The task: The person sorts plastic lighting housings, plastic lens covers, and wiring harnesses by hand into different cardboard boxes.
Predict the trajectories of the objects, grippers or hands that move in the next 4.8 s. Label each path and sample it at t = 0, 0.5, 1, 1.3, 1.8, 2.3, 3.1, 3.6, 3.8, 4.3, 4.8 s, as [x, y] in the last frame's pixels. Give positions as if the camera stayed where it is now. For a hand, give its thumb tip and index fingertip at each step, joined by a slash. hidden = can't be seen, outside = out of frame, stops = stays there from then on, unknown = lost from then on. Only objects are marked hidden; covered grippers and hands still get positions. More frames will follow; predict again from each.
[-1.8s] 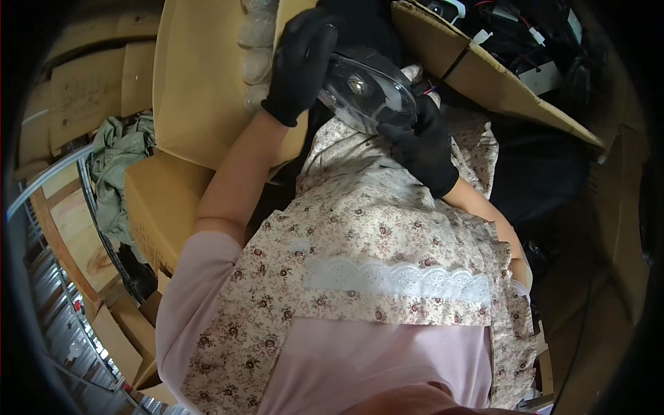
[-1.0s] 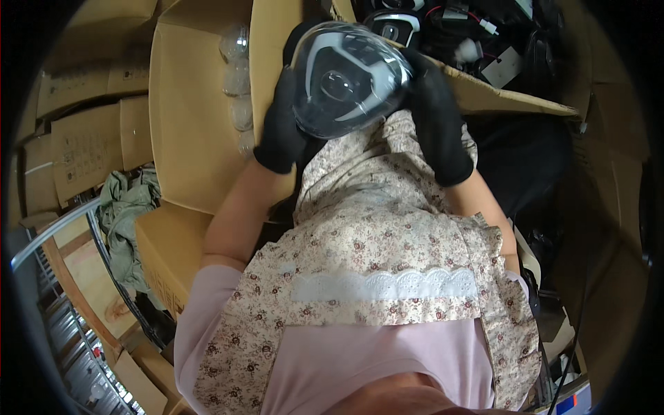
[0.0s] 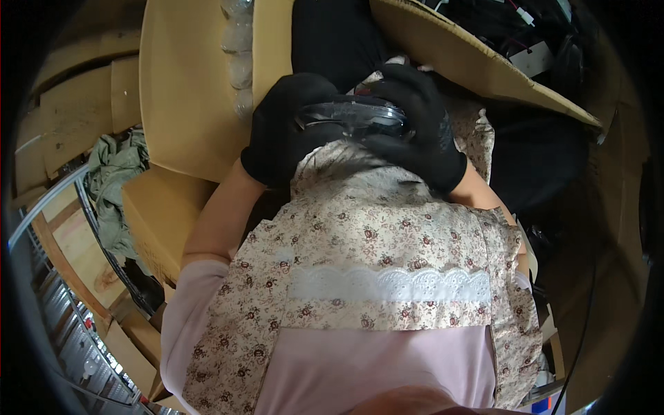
black lamp housing with clear cover: [351, 116] [348, 130] [339, 100] [344, 101] [335, 65] [336, 66] [355, 63] [368, 55] [372, 54] [411, 21] [351, 97]
left hand: [330, 127]/[329, 92] [337, 136]/[336, 106] [320, 84]/[324, 64] [325, 87]/[332, 72] [290, 50]/[301, 48] [256, 16]/[305, 10] [300, 28]/outside [334, 24]/outside [345, 8]/outside [390, 46]/outside [345, 99]/[343, 57]
right hand: [369, 135]/[386, 74] [365, 143]/[367, 112] [351, 91]/[357, 71] [354, 91]/[360, 79] [353, 90]/[385, 33] [345, 117]/[380, 56] [417, 59]/[362, 62] [410, 66]/[353, 69] [401, 66]/[338, 79] [402, 83]/[377, 57] [363, 103]/[361, 75]

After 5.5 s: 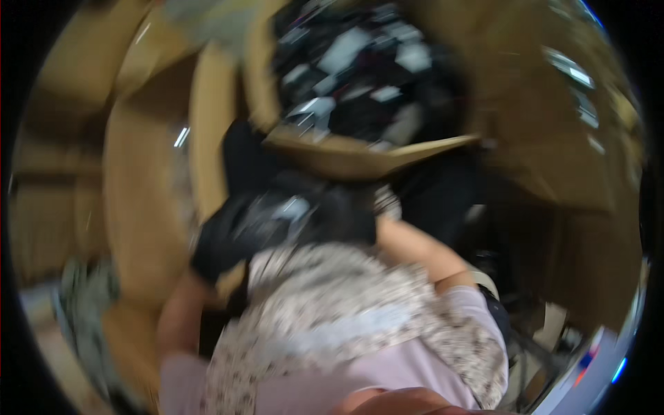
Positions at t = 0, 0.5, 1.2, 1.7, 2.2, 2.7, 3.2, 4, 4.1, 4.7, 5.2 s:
black lamp housing with clear cover: [282, 216] [606, 71] [570, 62] hidden hidden hidden hidden hidden hidden hidden hidden
black lamp housing with wires: hidden [298, 80] [298, 80] [298, 80] [319, 90] [341, 90] [341, 115] [265, 227] [263, 230] stops
clear plastic lens cover: hidden hidden hidden hidden hidden hidden hidden [251, 214] [256, 223] [261, 228] [267, 227]
left hand: [265, 235]/[248, 194] [213, 152]/[203, 103] [160, 186]/[164, 178] [181, 221]/[177, 224] [228, 178]/[225, 184] [233, 188]/[235, 183] [201, 183]/[203, 174] [216, 192]/[223, 193] [224, 201]/[229, 202] [226, 210]/[233, 214] [243, 210]/[242, 209]
right hand: [300, 235]/[286, 180] [591, 94]/[616, 104] [489, 55]/[491, 38] [377, 28]/[367, 17] [411, 98]/[389, 74] [362, 77]/[365, 72] [358, 88]/[359, 81] [296, 203]/[287, 209] [296, 204]/[286, 212] [300, 211]/[286, 218] [293, 225]/[290, 223]

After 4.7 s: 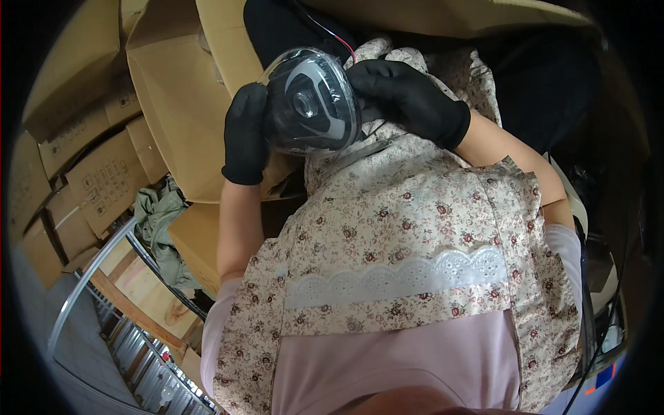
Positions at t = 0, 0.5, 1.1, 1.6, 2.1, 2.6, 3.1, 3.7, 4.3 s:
black lamp housing with wires: [313, 104] [319, 103] [329, 104] [325, 84] [347, 93] [340, 104] [295, 53] [317, 65] [333, 48]
clear plastic lens cover: [308, 102] [316, 99] [324, 105] [317, 87] [340, 102] [334, 109] [285, 54] [303, 85] [307, 63]
left hand: [260, 88]/[273, 90] [282, 84]/[286, 83] [316, 81]/[316, 65] [265, 50]/[291, 42] [329, 79]/[323, 33] [333, 98]/[321, 71] [231, 49]/[267, 21] [228, 33]/[252, 8] [270, 67]/[233, 22]
right hand: [358, 75]/[340, 86] [348, 94]/[348, 92] [337, 122]/[347, 103] [333, 101]/[339, 74] [333, 97]/[327, 65] [347, 117]/[352, 84] [319, 80]/[329, 25] [327, 113]/[334, 46] [353, 93]/[351, 28]

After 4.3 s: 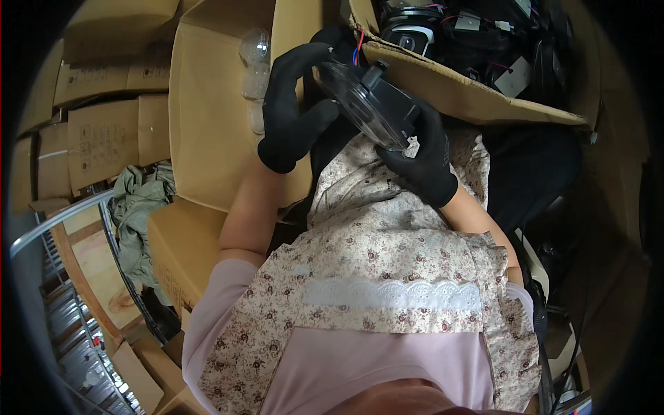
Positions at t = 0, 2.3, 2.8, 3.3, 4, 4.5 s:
black lamp housing with wires: hidden hidden hidden hidden outside [465, 35]
left hand: [332, 102]/[320, 50] [366, 47]/[379, 41] [348, 58]/[360, 57] [241, 85]/[246, 86] [309, 93]/[304, 93] [333, 107]/[328, 113]

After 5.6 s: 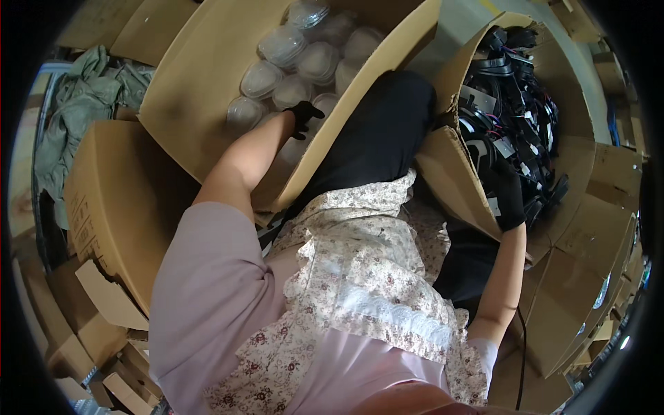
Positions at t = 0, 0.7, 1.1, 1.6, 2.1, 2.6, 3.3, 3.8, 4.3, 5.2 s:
black lamp housing with wires: [478, 158] [519, 165] [512, 181] [601, 262] [457, 178] [391, 172] [389, 178] [384, 182] [389, 183] [400, 177]
clear plastic lens cover: hidden [289, 69] [366, 103] [385, 225] [365, 100] [375, 165] [388, 175] [384, 179] [387, 183] [397, 179]
left hand: [323, 116]/[316, 113] [295, 71]/[299, 71] [346, 53]/[365, 48] [357, 224]/[391, 184] [340, 78]/[346, 46] [380, 124]/[382, 120] [387, 134]/[384, 126] [386, 142]/[383, 133] [395, 139]/[401, 124] [401, 107]/[406, 129]
right hand: [485, 170]/[486, 169] [538, 202]/[538, 184] [531, 225]/[536, 202] [589, 281]/[602, 264] [494, 214]/[483, 185] [421, 190]/[411, 179] [399, 207]/[418, 187] [406, 200]/[399, 180] [396, 205]/[399, 180] [389, 211]/[408, 190]

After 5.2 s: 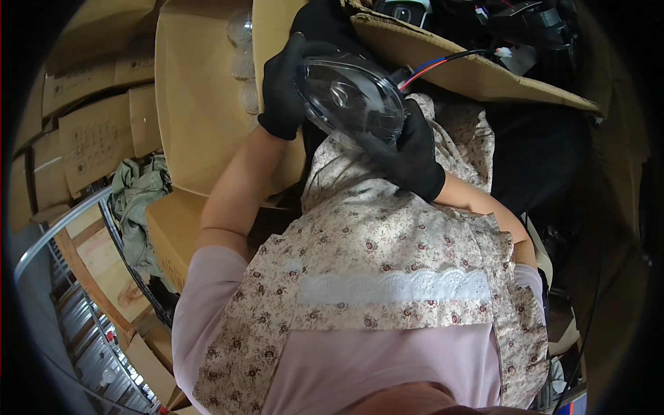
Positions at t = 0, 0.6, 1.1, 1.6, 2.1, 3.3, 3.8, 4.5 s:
black lamp housing with wires: [351, 98] [340, 118] [354, 116] [349, 129] [344, 111] [363, 111] [377, 107] [342, 132]
clear plastic lens cover: [349, 102] [324, 139] [347, 132] [339, 149] [343, 114] [381, 104] [395, 98] [358, 131]
left hand: [289, 41]/[330, 50] [256, 31]/[335, 33] [292, 46]/[338, 67] [296, 69]/[337, 83] [313, 113]/[308, 83] [312, 62]/[334, 47] [326, 66]/[342, 43] [326, 134]/[335, 100]
right hand: [358, 141]/[372, 105] [359, 171]/[354, 147] [373, 167]/[377, 148] [375, 173]/[363, 153] [372, 126]/[385, 90] [399, 71]/[367, 78] [410, 75]/[371, 79] [368, 117]/[372, 78]

